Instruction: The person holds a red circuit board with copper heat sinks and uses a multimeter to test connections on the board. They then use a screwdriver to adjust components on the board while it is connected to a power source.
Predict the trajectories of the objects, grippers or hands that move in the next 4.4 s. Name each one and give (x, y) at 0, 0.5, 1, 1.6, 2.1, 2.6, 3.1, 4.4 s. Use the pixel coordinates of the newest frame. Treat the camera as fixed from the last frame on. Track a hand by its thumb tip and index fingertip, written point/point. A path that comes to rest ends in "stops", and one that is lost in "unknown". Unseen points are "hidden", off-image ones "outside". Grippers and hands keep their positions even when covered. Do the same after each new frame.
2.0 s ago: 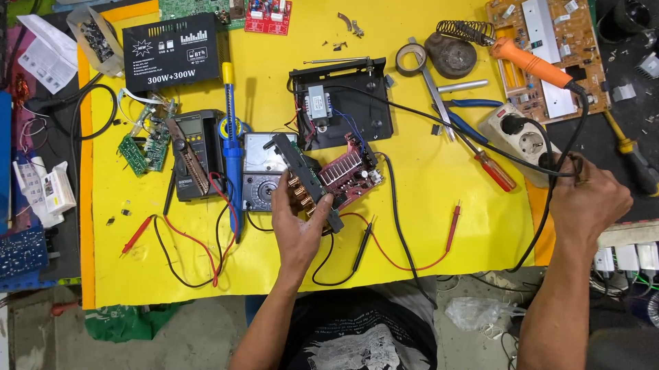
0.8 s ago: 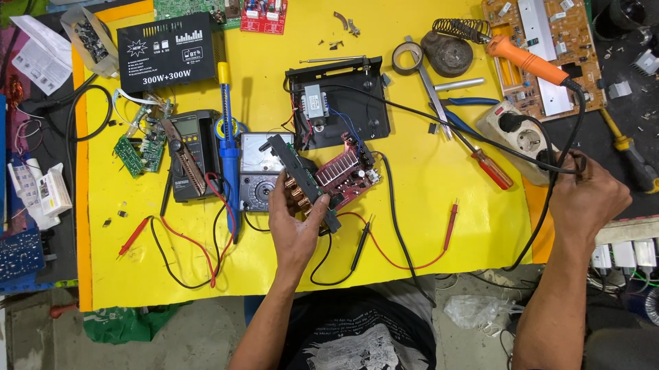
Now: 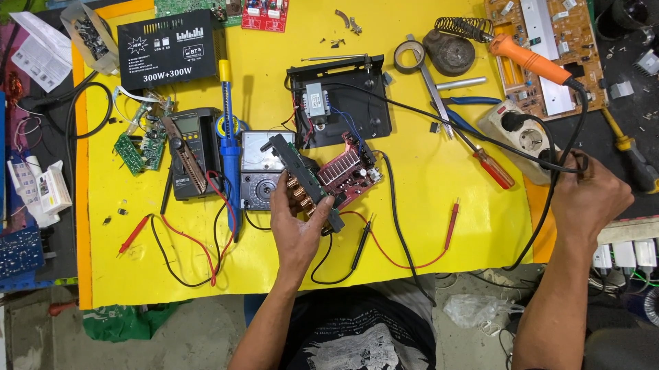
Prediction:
black power cord with plug: (463, 129) (463, 128) (463, 128) (463, 127) (462, 128) (463, 127) (462, 128) (465, 177)
right hand: (572, 154)/(572, 179) (575, 152)/(577, 177) (574, 153)/(577, 189) (573, 154)/(576, 187) (570, 152)/(574, 186) (572, 155)/(573, 183) (572, 155)/(569, 183) (589, 165)/(601, 155)

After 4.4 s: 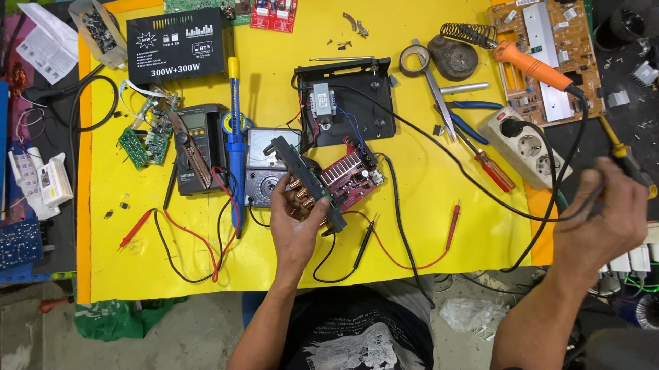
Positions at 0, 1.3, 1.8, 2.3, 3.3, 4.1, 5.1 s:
red circuit board with heat sink and black front panel: (331, 180) (304, 178) (305, 180) (310, 181) (304, 176) (307, 176) (315, 173)
black power cord with plug: (470, 178) (435, 155) (430, 188) stops
left hand: (325, 199)/(290, 175) (280, 178)/(256, 156) (271, 183)/(240, 152) (300, 176)/(303, 157) (298, 163)/(302, 145) (298, 164)/(302, 148) (307, 166)/(309, 157)
right hand: (590, 169)/(601, 159) (393, 183)/(403, 181) (336, 200)/(339, 160) (333, 200)/(336, 160) (327, 195)/(335, 153) (329, 196)/(336, 154) (404, 86)/(406, 84)

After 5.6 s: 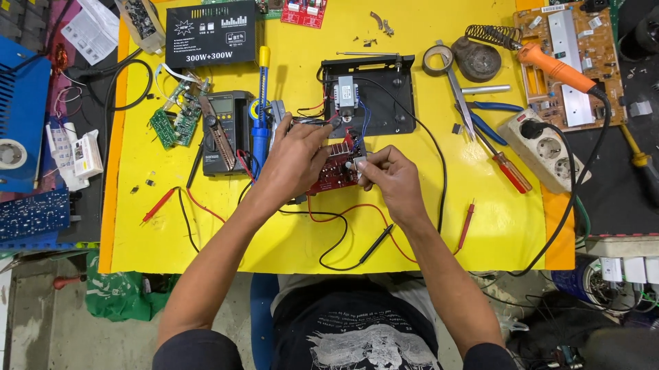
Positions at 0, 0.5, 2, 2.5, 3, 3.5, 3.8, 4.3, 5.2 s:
small translucent gray piece: (360, 166) (343, 197) (332, 184) hidden hidden hidden hidden hidden hidden
left hand: (328, 149)/(331, 129) (346, 202)/(345, 183) (314, 195)/(307, 165) (318, 162)/(324, 146) (313, 162)/(324, 144) (316, 161)/(326, 144) (316, 163)/(325, 144) (315, 164)/(324, 142) (320, 160)/(325, 140)
right hand: (360, 165)/(365, 162) (345, 198)/(345, 203) (336, 185)/(339, 178) (333, 166)/(332, 163) (332, 162)/(332, 162) (332, 161)/(331, 158) (333, 164)/(334, 159) (334, 165)/(335, 160) (336, 163)/(341, 160)

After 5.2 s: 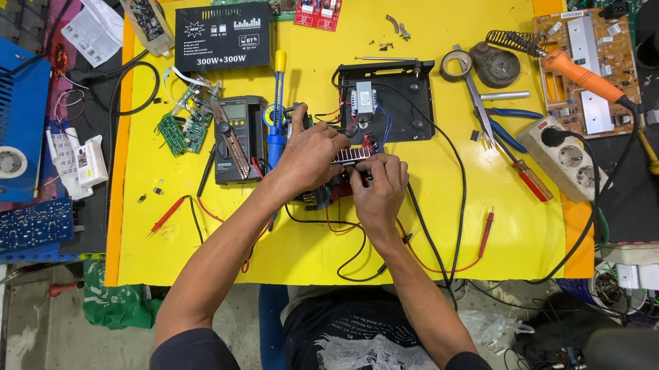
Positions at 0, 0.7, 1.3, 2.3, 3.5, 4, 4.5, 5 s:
red circuit board with heat sink and black front panel: (340, 171) (344, 163) (345, 164) (351, 160) stops
red-handled screwdriver: (518, 164) (518, 164) (518, 164) (518, 164) (524, 185) (396, 226) (379, 220) (380, 220)
left hand: (338, 168)/(344, 147) (345, 179)/(346, 168) (342, 163)/(352, 146) (347, 183)/(352, 164) stops
right hand: (354, 171)/(361, 168) (351, 166)/(356, 171) (349, 166)/(359, 171) (354, 165)/(359, 169) (523, 186)/(527, 177) (397, 239)/(396, 221) (376, 224)/(374, 215) (376, 223)/(375, 213)

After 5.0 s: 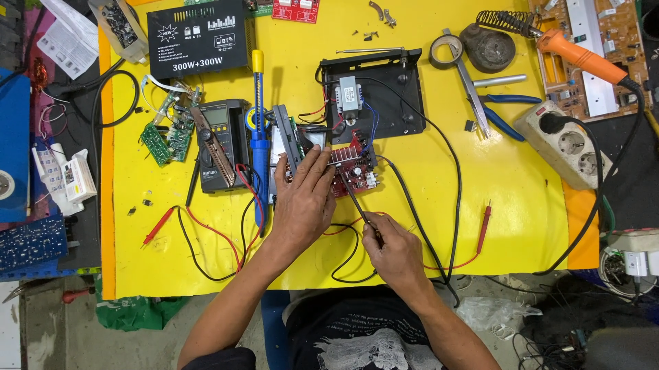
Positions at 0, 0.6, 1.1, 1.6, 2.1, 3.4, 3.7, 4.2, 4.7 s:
red-handled screwdriver: (370, 223) (366, 223) (369, 227) (368, 230) (365, 233) (362, 235) (360, 234) (357, 227) (356, 228)
left hand: (331, 187)/(337, 168) (334, 182)/(338, 168) (333, 162)/(351, 166) (325, 165)/(345, 168) (322, 172)/(347, 169) stops
right hand: (366, 225)/(364, 216) (367, 229)/(360, 219) (369, 228)/(360, 221) (366, 228)/(358, 219) (363, 228)/(355, 220) (356, 228)/(352, 222) (354, 226)/(352, 223) (356, 223)/(349, 220) (352, 220)/(351, 220)

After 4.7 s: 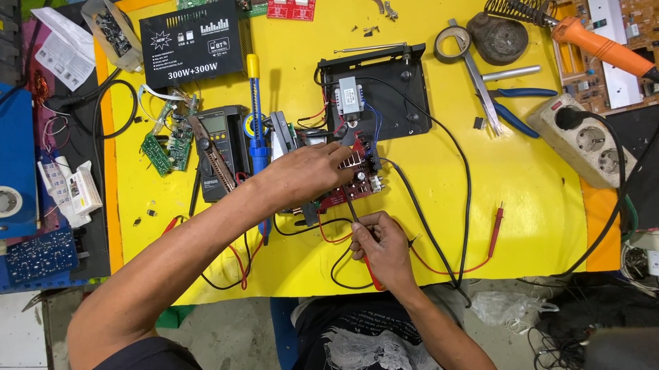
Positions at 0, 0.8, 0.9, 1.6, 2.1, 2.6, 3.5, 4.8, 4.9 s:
red-handled screwdriver: (360, 235) (362, 238) (362, 238) (366, 236) (369, 232) (372, 230) (371, 225) (445, 235) (441, 233)
left hand: (326, 179)/(350, 178) (336, 173)/(354, 169) (336, 173)/(354, 169) (337, 173)/(354, 168) (335, 177)/(355, 162) (333, 174)/(349, 155) (334, 176)/(345, 153) (331, 163)/(340, 144) (332, 161)/(343, 142)
right hand: (356, 227)/(356, 226) (352, 222)/(352, 226) (353, 221)/(350, 227) (356, 211)/(352, 223) (357, 204)/(353, 218) (358, 205)/(357, 214) (354, 196)/(358, 205) (437, 232)/(432, 218) (433, 231)/(428, 217)

